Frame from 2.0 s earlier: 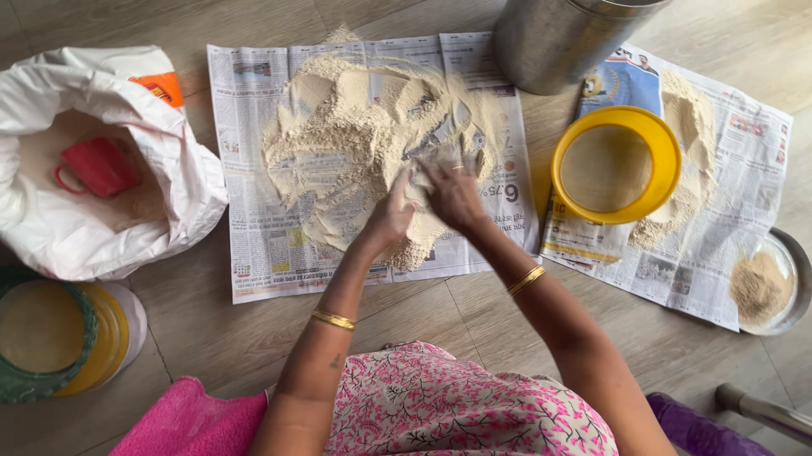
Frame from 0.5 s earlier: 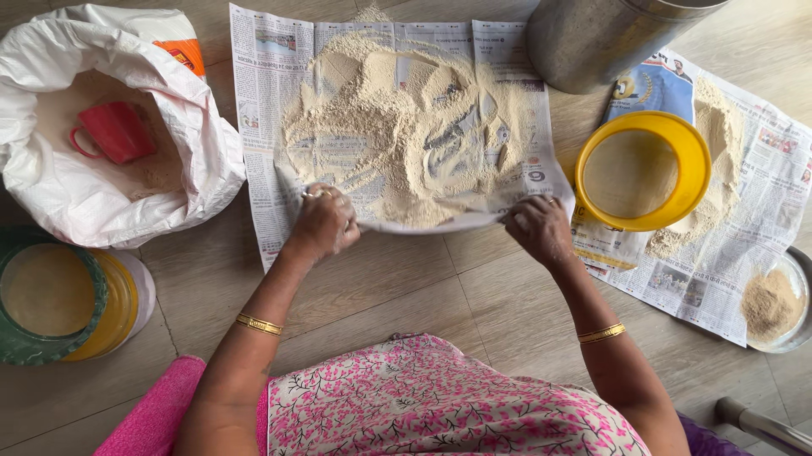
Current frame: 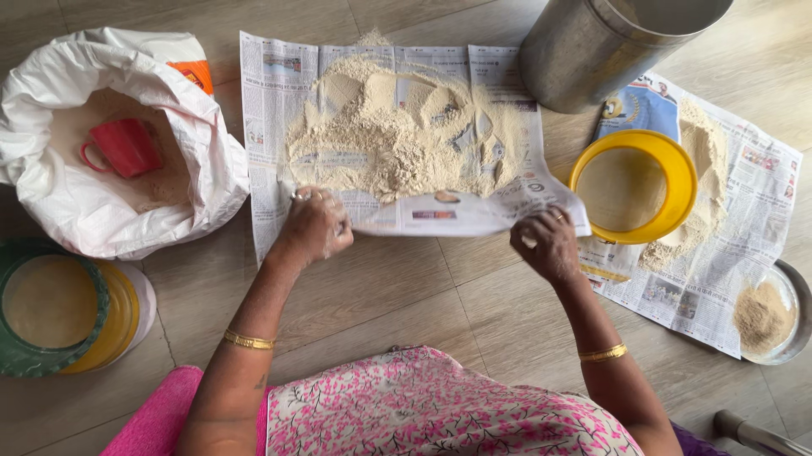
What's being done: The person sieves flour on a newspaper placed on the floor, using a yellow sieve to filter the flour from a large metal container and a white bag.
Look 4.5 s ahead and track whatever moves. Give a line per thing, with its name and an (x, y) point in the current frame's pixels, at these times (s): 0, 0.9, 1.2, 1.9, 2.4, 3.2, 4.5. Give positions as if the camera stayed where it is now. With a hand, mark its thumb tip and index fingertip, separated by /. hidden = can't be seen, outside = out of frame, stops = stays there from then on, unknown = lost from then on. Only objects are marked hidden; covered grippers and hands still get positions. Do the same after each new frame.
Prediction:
newspaper sheet with purple advert: (400, 146) (392, 171) (392, 171) (384, 170) (386, 167) stops
left hand: (345, 227)/(340, 227) (394, 265)/(393, 240) (397, 262)/(397, 237) (405, 262)/(405, 242) (398, 254)/(397, 239) (258, 224)/(230, 219) (342, 215)/(321, 173)
right hand: (510, 231)/(517, 230) (530, 221)/(542, 204) (530, 210)/(545, 200) (504, 185)/(510, 181) (521, 179)/(520, 181) (464, 257)/(467, 215) (464, 255)/(470, 214)

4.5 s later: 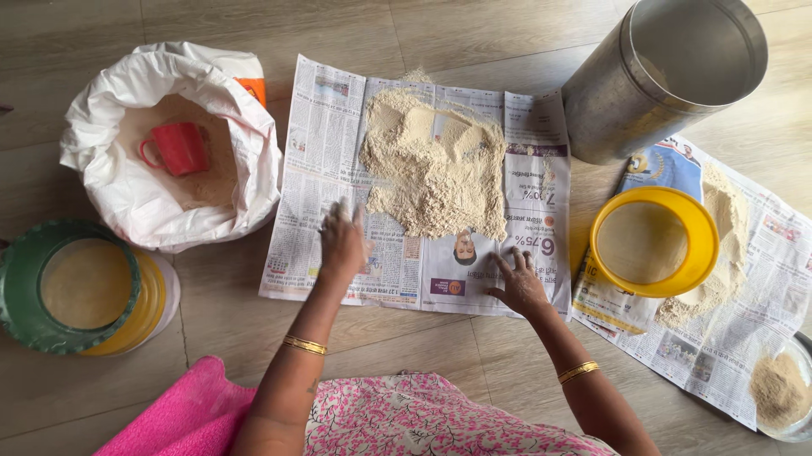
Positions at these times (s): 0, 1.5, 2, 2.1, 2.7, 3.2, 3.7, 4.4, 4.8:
left hand: (371, 241)/(357, 199) (374, 246)/(366, 228) (371, 246)/(365, 227) (371, 246)/(365, 227) (358, 197)/(344, 181) (319, 131)/(286, 92) (311, 116)/(304, 121) (316, 128)/(306, 135) (320, 141)/(309, 150)
right hand: (485, 293)/(494, 252) (544, 110)/(548, 99) (555, 115)/(557, 111) (558, 126)/(559, 121) (551, 170)/(552, 163) (553, 168)/(554, 162) (552, 169)/(551, 162) (562, 174)/(565, 168) (575, 171)/(580, 165)

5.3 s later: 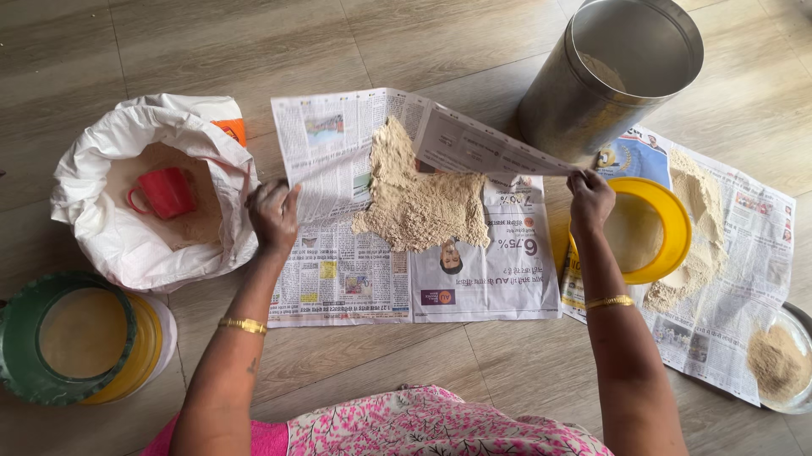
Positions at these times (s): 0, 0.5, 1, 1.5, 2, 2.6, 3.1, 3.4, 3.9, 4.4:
left hand: (298, 187)/(294, 188) (287, 218)/(288, 218) (275, 183)/(274, 188) (347, 234)/(345, 198) (359, 278)/(341, 235) (361, 282)/(344, 235) stops
right hand: (576, 173)/(577, 168) (581, 185)/(577, 183) (586, 159)/(585, 154) (538, 206)/(536, 189) (538, 223)/(554, 202) (538, 225)/(549, 218) (534, 233)/(541, 233) (515, 230)/(520, 229) (558, 231)/(565, 230) (643, 267)/(678, 272)

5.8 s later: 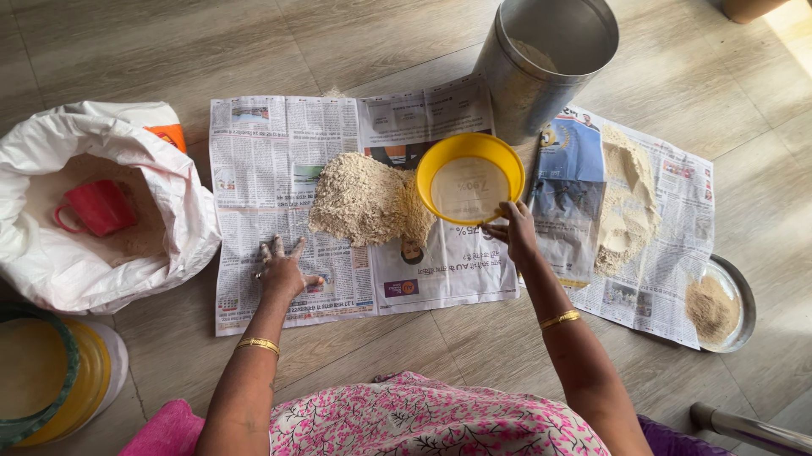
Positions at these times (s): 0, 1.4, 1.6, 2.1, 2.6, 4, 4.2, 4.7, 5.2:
yellow sieve: (469, 179) (447, 157) (438, 164) (417, 180) (441, 180) (479, 155) (541, 80) (608, 25) (569, 14)
left hand: (325, 284)/(304, 238) (316, 202)/(296, 195) (322, 198)/(299, 192) (352, 187)/(343, 178) (407, 172)/(400, 158) (373, 249)/(338, 204) (366, 275)/(342, 212) (367, 279)/(336, 214) (367, 279)/(334, 215)
right hand: (504, 204)/(501, 202) (457, 201)/(485, 164) (444, 208)/(475, 171) (414, 224)/(447, 193) (452, 212)/(469, 204) (507, 194)/(506, 190) (570, 132)/(562, 130) (613, 46)/(659, 14) (592, 52)/(609, 1)

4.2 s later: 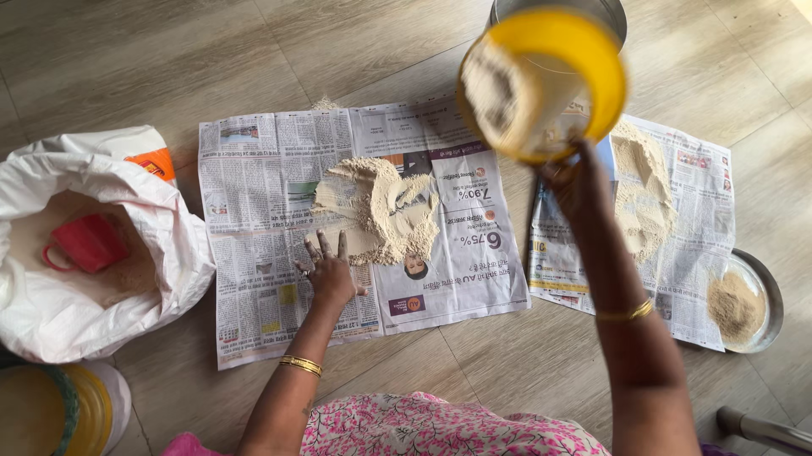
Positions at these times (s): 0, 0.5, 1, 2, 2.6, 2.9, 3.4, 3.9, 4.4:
yellow sieve: (542, 85) (612, 18) (569, 7) (474, 148) (431, 218) (423, 224) (428, 126) (396, 174) (407, 210)
left hand: (368, 294)/(340, 230) (369, 298)/(333, 232) (369, 297)/(331, 232) (372, 290)/(322, 237) (376, 232)/(347, 220) (412, 219)/(379, 202) (370, 226)/(336, 219) (367, 216)/(334, 207) (407, 212)/(368, 188)
right hand: (575, 140)/(566, 137) (618, 41)/(669, 4) (596, 49)/outside (504, 178)/(524, 153) (447, 266)/(473, 236) (437, 265)/(460, 239) (454, 160)/(471, 129) (437, 204)/(440, 170) (427, 251)/(442, 225)

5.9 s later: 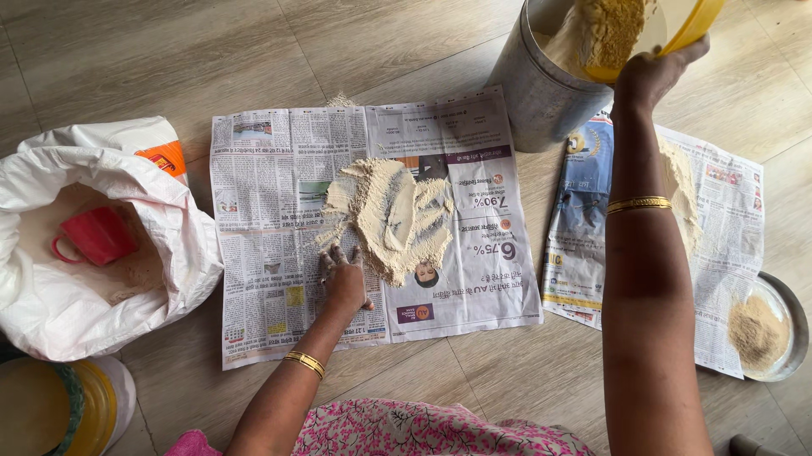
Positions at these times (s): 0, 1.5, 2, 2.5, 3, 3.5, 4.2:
yellow sieve: (647, 28) (600, 23) (591, 23) (601, 19) (642, 36) (438, 177) (392, 208)
left hand: (373, 310)/(357, 243) (374, 310)/(357, 241) (375, 308)/(357, 241) (372, 308)/(358, 240) (371, 307)/(355, 240) (371, 314)/(357, 253) (369, 309)/(350, 276)
right hand: (649, 68)/(713, 27) (619, 66)/(638, 12) (622, 63)/(636, 13) (631, 67)/(644, 13) (641, 90)/(699, 31) (473, 213)/(469, 213) (433, 226)/(434, 214)

